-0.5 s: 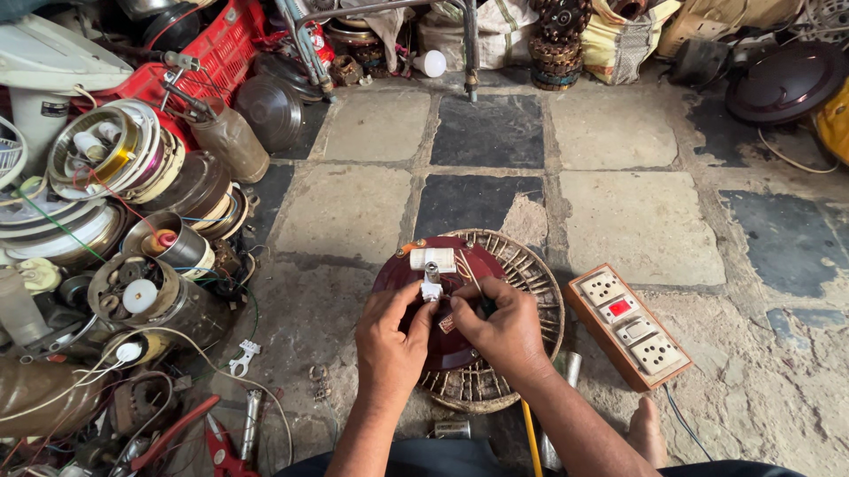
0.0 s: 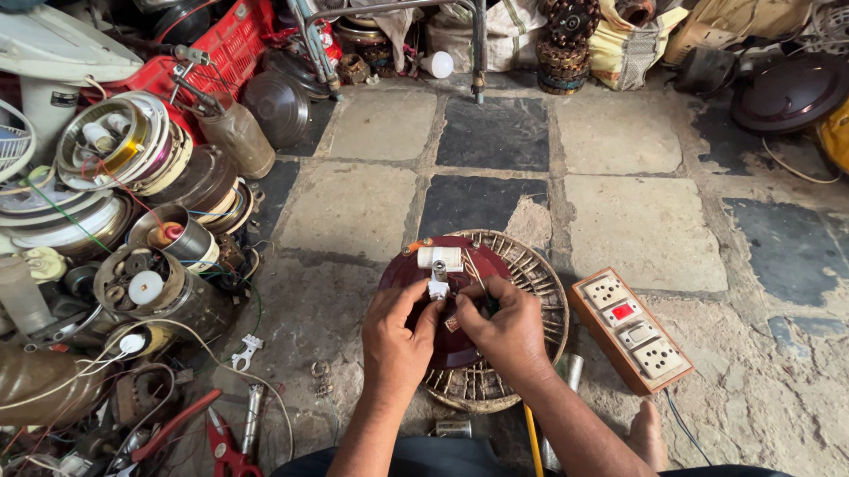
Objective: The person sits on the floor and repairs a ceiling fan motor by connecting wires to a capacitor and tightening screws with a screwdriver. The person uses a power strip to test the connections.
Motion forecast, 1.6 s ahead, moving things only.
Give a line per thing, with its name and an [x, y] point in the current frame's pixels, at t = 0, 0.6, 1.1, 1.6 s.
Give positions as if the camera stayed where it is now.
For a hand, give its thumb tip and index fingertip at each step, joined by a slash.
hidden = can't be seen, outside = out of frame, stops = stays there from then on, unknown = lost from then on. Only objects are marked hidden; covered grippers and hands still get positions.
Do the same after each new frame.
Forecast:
screwdriver with dark green handle: [483, 288] [494, 295] [503, 306] [487, 290]
right hand: [460, 300]/[465, 301] [492, 322]/[491, 289] [485, 314]/[490, 290] [466, 301]/[469, 301]

